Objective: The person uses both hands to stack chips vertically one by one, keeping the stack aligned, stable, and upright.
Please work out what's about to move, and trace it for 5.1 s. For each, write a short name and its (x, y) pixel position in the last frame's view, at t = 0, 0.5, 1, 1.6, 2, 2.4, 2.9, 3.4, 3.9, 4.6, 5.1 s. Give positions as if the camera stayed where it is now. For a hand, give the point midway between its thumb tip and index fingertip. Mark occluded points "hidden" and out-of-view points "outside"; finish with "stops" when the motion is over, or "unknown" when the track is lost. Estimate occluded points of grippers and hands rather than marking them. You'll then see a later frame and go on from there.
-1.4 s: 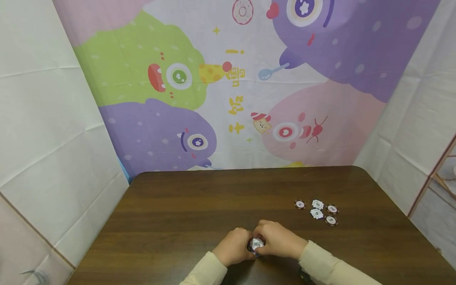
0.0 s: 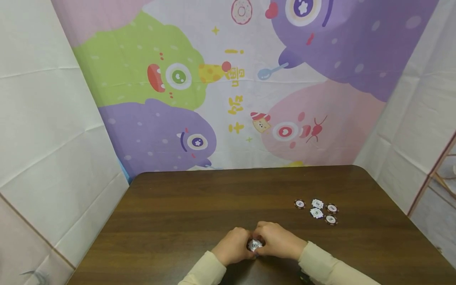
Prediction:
dark red poker chip: (299, 203) (299, 203) (299, 203) (299, 203) (299, 203) (299, 203) (299, 203) (299, 204) (299, 204) (295, 204) (283, 211)
right hand: (252, 242) (262, 228) (278, 211) (292, 201) (296, 204) (297, 206) (297, 207) (294, 205) (296, 204) (290, 204) (279, 208)

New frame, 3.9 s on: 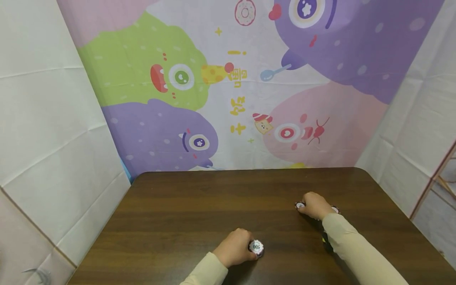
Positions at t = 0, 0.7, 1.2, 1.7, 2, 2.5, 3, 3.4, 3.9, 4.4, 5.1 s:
dark red poker chip: (301, 206) (296, 206) (284, 212) (274, 223) (269, 230) (264, 240) (261, 246) (258, 247) stops
right hand: (297, 206) (292, 205) (281, 210) (271, 220) (266, 227) (261, 236) (258, 241) (256, 242) (254, 241) (254, 242) (268, 224)

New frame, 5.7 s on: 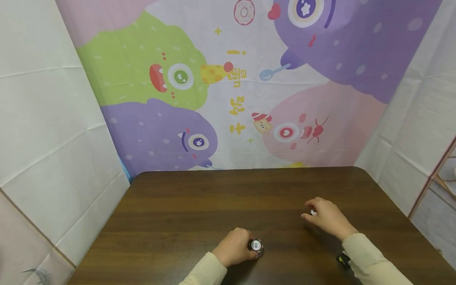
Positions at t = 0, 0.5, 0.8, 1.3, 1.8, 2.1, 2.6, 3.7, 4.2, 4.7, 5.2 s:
white 5 poker chip: (314, 213) (314, 213) (314, 213) (314, 213) (316, 214) (315, 213) (314, 215) (278, 222) (263, 234) (258, 241) (257, 244)
right hand: (298, 207) (310, 208) (313, 211) (313, 214) (312, 213) (311, 214) (311, 215) (274, 219) (260, 231) (255, 237) (254, 241)

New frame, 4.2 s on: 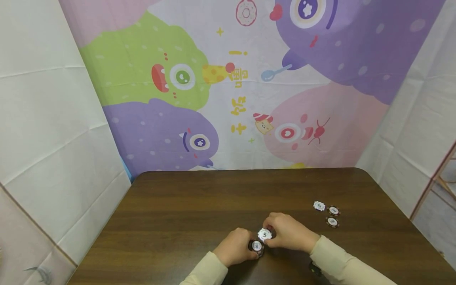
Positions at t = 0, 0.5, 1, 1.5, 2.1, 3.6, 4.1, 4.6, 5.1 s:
white 5 poker chip: (264, 234) (259, 242) (257, 245) stops
dark poker chip with white center: (332, 222) (332, 222) (332, 222) (332, 222) (332, 222) (332, 222) (332, 221) (331, 222) (317, 216)
right hand: (261, 231) (256, 238) (254, 242) (253, 241) (268, 227) (325, 220) (326, 221) (325, 221) (311, 215)

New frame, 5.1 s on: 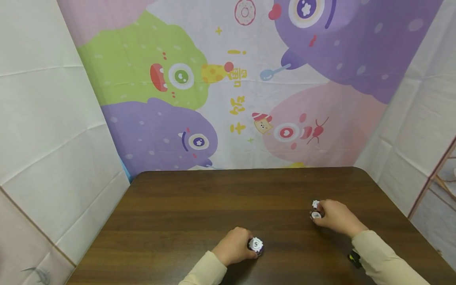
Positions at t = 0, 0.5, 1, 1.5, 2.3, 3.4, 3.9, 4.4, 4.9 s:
dark poker chip with white center: (316, 215) (294, 215) (272, 225) (260, 238) (257, 243) stops
right hand: (310, 214) (288, 213) (268, 223) (256, 234) (253, 239) (263, 226) (284, 211) (307, 201) (320, 202)

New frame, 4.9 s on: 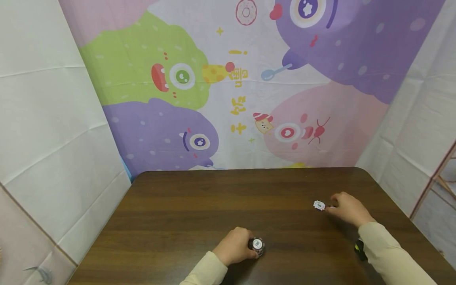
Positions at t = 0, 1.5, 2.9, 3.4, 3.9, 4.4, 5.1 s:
dark poker chip with white center: hidden (333, 210) (292, 209) (273, 225) (263, 236) (260, 240) (258, 242)
right hand: (321, 202) (327, 210) (287, 207) (269, 221) (259, 232) (256, 236) (253, 239)

